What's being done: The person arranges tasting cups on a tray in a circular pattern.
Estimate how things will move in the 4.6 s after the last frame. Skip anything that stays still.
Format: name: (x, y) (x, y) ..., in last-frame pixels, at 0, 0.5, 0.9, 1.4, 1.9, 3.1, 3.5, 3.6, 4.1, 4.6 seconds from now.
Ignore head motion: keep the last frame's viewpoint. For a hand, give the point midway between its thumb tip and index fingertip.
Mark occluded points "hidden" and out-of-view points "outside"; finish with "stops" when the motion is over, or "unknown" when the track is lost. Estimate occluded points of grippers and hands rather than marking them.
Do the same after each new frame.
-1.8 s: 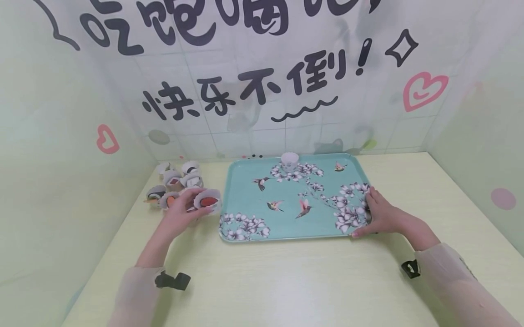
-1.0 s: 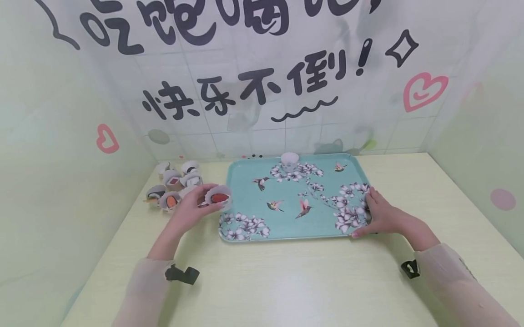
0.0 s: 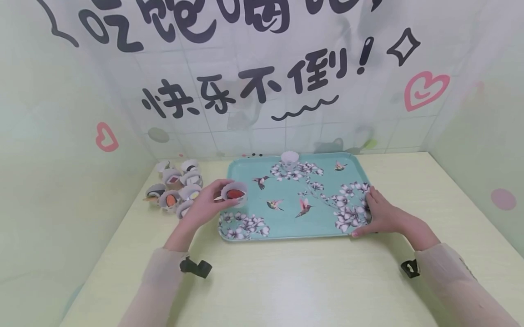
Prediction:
small cup with red sushi: (234, 193) (242, 191) (248, 189) (257, 186) (272, 178) (302, 158) (303, 161) (303, 162) (304, 170) (304, 167)
left hand: (229, 191) (237, 189) (242, 187) (252, 183) (267, 176) (296, 155) (295, 159) (296, 160) (298, 168) (293, 161)

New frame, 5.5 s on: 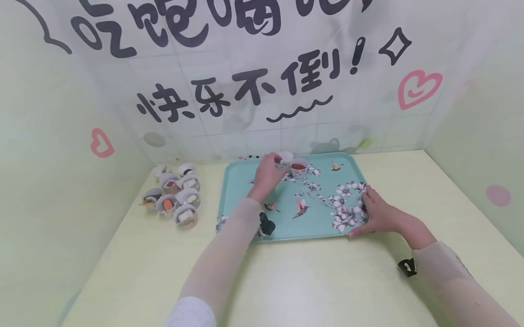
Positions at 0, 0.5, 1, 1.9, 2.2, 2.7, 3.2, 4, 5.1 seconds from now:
left hand: (278, 164) (274, 164) (270, 166) (247, 178) (235, 180) (215, 185) (198, 190) (174, 204) (171, 213)

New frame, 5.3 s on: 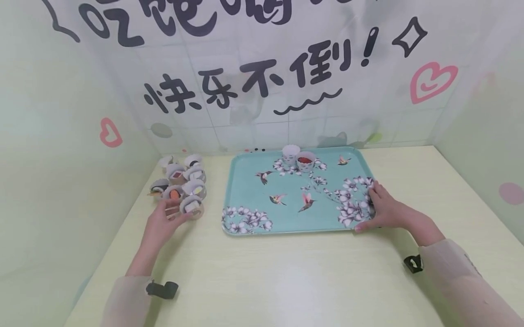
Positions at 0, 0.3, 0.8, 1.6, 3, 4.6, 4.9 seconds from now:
small cup with white sushi: (192, 207) (192, 207) (191, 206) (191, 207) (204, 197) (258, 178) (271, 176)
left hand: (179, 205) (180, 207) (181, 206) (182, 207) (194, 197) (249, 177) (262, 175)

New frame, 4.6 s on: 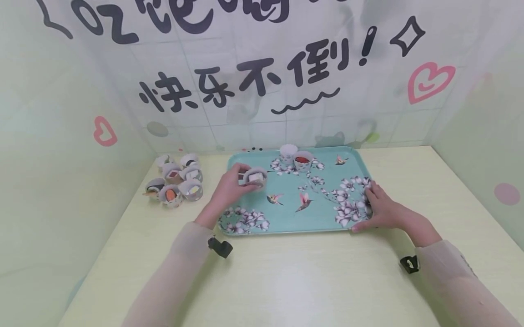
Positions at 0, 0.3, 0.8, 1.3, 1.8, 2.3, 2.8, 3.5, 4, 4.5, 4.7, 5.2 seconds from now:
small cup with white sushi: (255, 178) (268, 176) (286, 172) (300, 171) (303, 173) (306, 172) stops
left hand: (247, 177) (259, 175) (278, 172) (292, 171) (296, 173) (298, 172) (299, 170) (292, 171) (288, 170) (283, 174) (280, 175) (267, 177)

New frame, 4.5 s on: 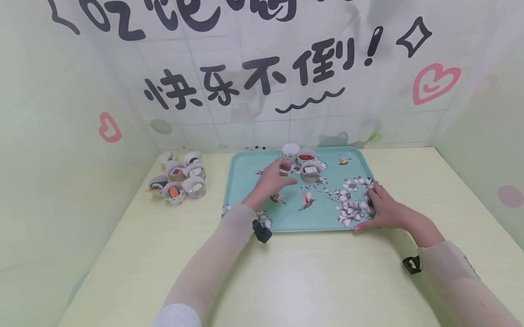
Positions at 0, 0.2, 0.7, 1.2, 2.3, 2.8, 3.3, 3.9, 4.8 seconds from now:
left hand: (287, 173) (284, 174) (271, 176) (259, 177) (221, 182) (188, 178) (163, 185) (159, 192) (164, 192)

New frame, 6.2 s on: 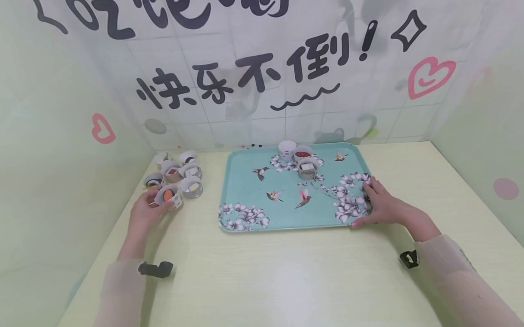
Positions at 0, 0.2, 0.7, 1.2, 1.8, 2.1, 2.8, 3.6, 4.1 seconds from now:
small cup with orange sushi: (168, 195) (169, 196) (172, 195) (184, 193) (199, 193) (211, 194) (240, 194) (269, 192) (284, 189)
left hand: (160, 195) (160, 195) (164, 194) (175, 194) (191, 193) (202, 194) (232, 193) (261, 191) (277, 188)

